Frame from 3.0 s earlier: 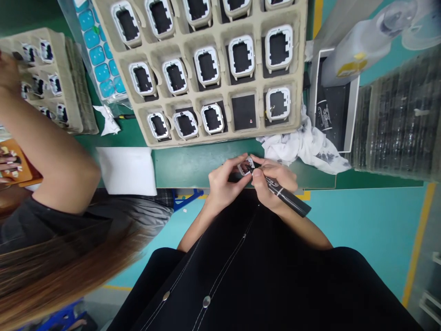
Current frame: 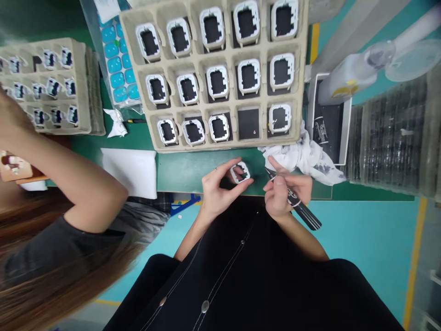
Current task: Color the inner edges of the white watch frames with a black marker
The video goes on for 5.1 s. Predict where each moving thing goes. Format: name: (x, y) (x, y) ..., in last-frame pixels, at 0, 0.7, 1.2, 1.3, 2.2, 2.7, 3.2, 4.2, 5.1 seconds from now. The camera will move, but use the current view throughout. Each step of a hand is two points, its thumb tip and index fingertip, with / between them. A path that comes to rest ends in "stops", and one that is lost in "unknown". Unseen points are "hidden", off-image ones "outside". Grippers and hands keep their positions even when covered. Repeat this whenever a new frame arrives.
black marker: (295, 200) (297, 199) (302, 201) (299, 198) (273, 191) (274, 192) (273, 194) (276, 194) (282, 198)
white watch frame: (240, 172) (244, 147) (248, 124) stops
white watch frame: (280, 118) (283, 118) (260, 164) (246, 175) (246, 169) stops
left hand: (253, 181)/(242, 161) (286, 129)/(280, 106) (265, 179)/(259, 147) (253, 187)/(247, 159) (250, 176)/(247, 162) (249, 177)/(247, 164) (248, 177)/(247, 164) (248, 176)/(247, 164) (258, 184)/(246, 161)
right hand: (275, 178)/(278, 180) (270, 176)/(277, 179) (276, 175)/(281, 179) (276, 174)/(281, 178) (250, 172)/(252, 174) (251, 173)/(252, 174) (250, 171)/(249, 176) (251, 171)/(250, 175) (259, 181)/(265, 180)

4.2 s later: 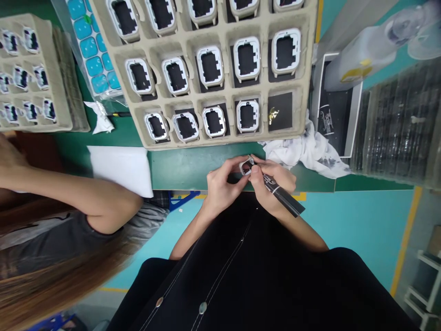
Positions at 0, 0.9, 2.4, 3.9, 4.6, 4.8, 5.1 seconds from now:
black marker: (280, 193) (287, 197) (285, 201) (245, 185) (241, 169) stops
white watch frame: (247, 166) (247, 166) (245, 166) (229, 177) (237, 193) (247, 192) (255, 200)
left hand: (248, 172)/(247, 159) (259, 180)/(246, 156) (256, 179)/(246, 157) (232, 197)/(228, 161) (236, 213)/(241, 177) (251, 212)/(246, 180) (261, 215)/(260, 189)
right hand: (252, 167)/(251, 172) (261, 178)/(267, 176) (258, 180)/(264, 181) (257, 179)/(261, 160) (269, 188)/(266, 174) (301, 165)/(312, 159) (343, 179)/(341, 174)

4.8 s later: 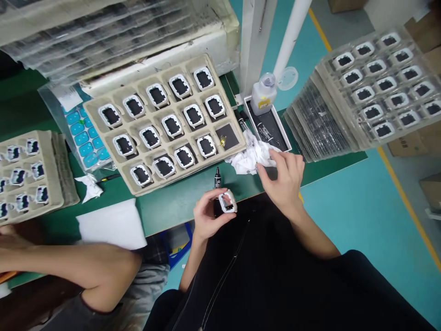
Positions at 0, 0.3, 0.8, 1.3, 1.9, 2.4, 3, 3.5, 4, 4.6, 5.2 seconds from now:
white watch frame: (227, 201) (236, 205) (230, 205) (229, 202) (231, 204) (231, 203) (232, 201) (232, 199) (231, 196) (230, 190) (233, 192)
stained white cloth: (254, 155) (259, 156) (280, 164) (268, 133) (266, 126) (274, 134) (270, 150) (264, 159) (256, 163) (248, 175) (249, 174)
left hand: (236, 217)/(224, 192) (245, 217)/(236, 194) (239, 215)/(229, 194) (239, 212)/(228, 193) (240, 213)/(230, 196) (240, 209)/(231, 196) (241, 208)/(231, 192) (241, 206)/(231, 191) (243, 205)/(231, 189) (238, 195)/(230, 185) (237, 195)/(233, 184)
right hand: (260, 166)/(264, 158) (290, 163)/(285, 160) (321, 147)/(331, 159) (284, 89)/(301, 91) (271, 81)/(295, 77) (296, 93)/(303, 89) (288, 135)/(301, 127) (284, 138)/(291, 143) (258, 153)/(283, 155) (240, 195)/(232, 185) (239, 191)/(233, 184)

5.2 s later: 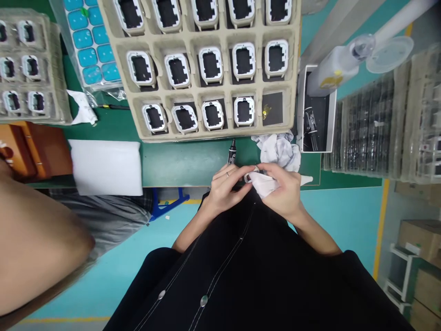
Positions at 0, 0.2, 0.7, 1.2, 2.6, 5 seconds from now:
white watch frame: (251, 177) (251, 176) (250, 178) (252, 179) (269, 205) (274, 106)
stained white cloth: (276, 164) (276, 164) (278, 167) (280, 172) (286, 147) (286, 147)
left hand: (253, 180)/(256, 168) (255, 181)/(256, 167) (260, 187)/(254, 167) (259, 189)/(255, 169) (276, 227)/(278, 192) (142, 63)/(144, 38)
right hand: (257, 177)/(254, 168) (260, 176)/(256, 168) (287, 164)/(293, 169) (299, 181)/(290, 173) (283, 180)/(278, 158) unknown

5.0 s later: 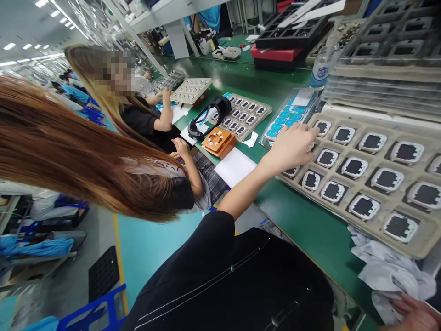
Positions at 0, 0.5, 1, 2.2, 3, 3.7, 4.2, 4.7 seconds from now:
black marker: hidden hidden outside (360, 299) (344, 295) (356, 295) (361, 294) (357, 295)
white watch frame: hidden (334, 228) (325, 237) stops
left hand: (303, 147)/(312, 140) (348, 243)/(367, 225) (339, 256)/(329, 230) (327, 247)/(331, 234) (324, 245)/(331, 235) (326, 246)/(330, 233) stops

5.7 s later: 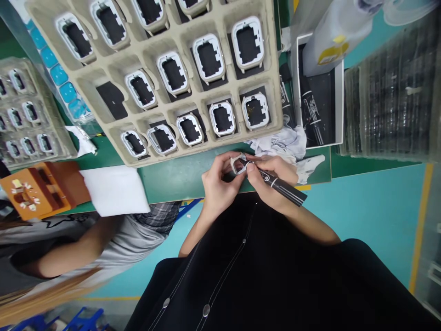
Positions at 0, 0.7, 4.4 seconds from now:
black marker: (278, 185) (288, 188) hidden
white watch frame: (239, 165) (240, 165) (118, 99)
left hand: (248, 170)/(239, 156) (256, 177)/(239, 154) (137, 170)/(133, 166)
right hand: (246, 166)/(251, 171) (255, 173)/(264, 174) (314, 112)/(325, 106)

